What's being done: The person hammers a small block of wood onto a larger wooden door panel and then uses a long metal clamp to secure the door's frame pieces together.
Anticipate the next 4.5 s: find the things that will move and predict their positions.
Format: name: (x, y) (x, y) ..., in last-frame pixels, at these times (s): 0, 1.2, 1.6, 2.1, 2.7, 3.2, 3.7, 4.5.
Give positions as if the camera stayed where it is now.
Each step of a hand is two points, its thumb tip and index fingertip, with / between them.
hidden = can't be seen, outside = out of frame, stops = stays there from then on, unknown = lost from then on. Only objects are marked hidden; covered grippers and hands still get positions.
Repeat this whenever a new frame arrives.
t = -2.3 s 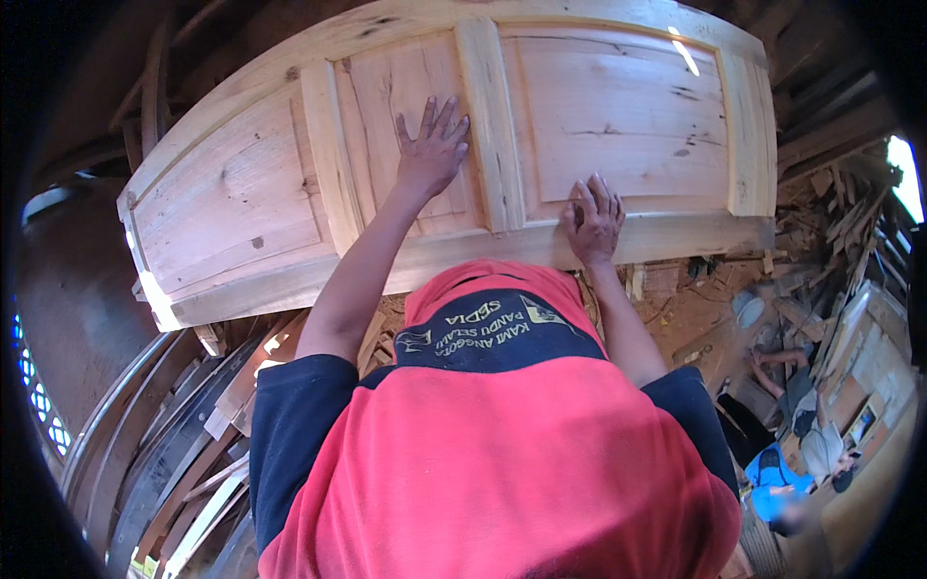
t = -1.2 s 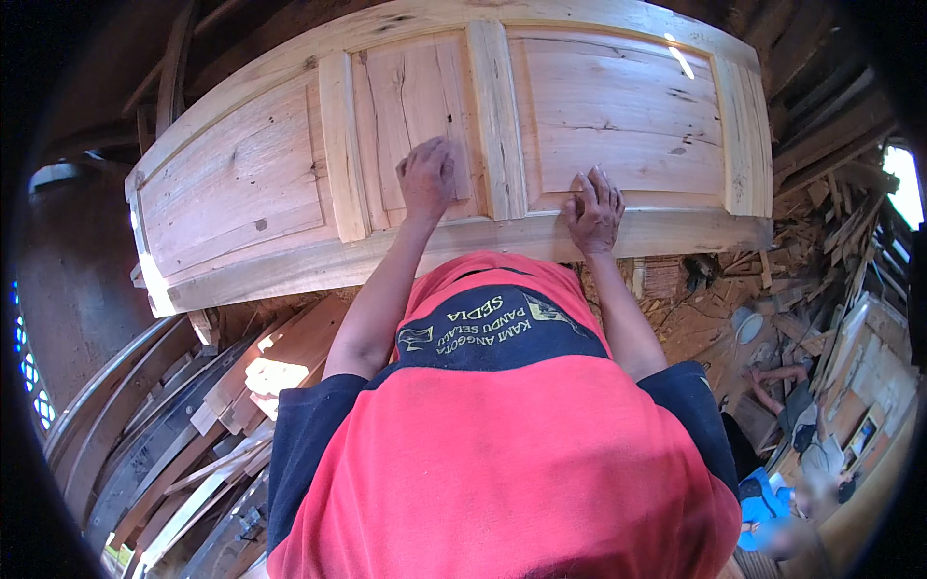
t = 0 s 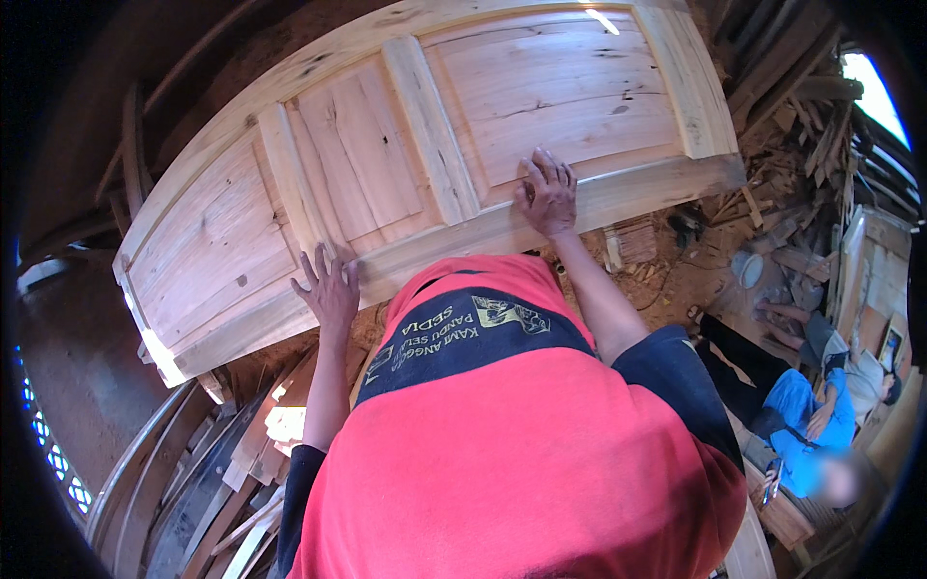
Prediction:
left hand: (353, 265)/(340, 260) (337, 260)/(323, 206) (344, 260)/(344, 186) (391, 237)/(400, 164) (380, 240)/(387, 165) (383, 229)/(387, 166) (406, 216)/(388, 166) (296, 275)/(275, 279)

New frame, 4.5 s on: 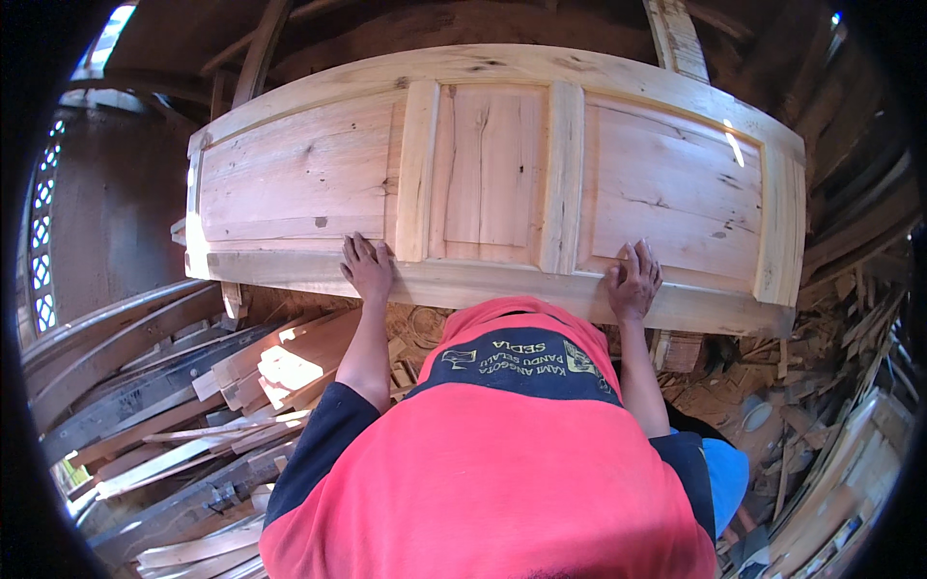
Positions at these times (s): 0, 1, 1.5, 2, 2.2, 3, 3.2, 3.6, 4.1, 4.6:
left hand: (377, 243)/(354, 236) (386, 229)/(353, 225) (384, 227)/(353, 225) (384, 228)/(353, 226) (384, 228)/(354, 226) (380, 230)/(355, 227) (380, 229)/(355, 226) (391, 218)/(378, 196) (396, 207)/(393, 190) (397, 210)/(391, 188)

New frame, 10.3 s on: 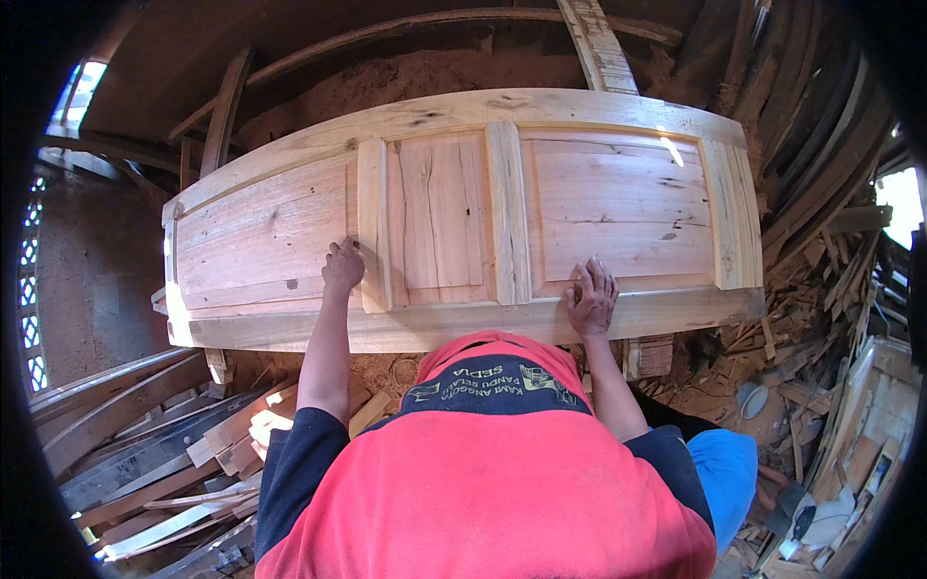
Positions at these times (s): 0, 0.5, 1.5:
left hand: (354, 257)/(352, 243) (354, 258)/(350, 242) (367, 316)/(345, 302)

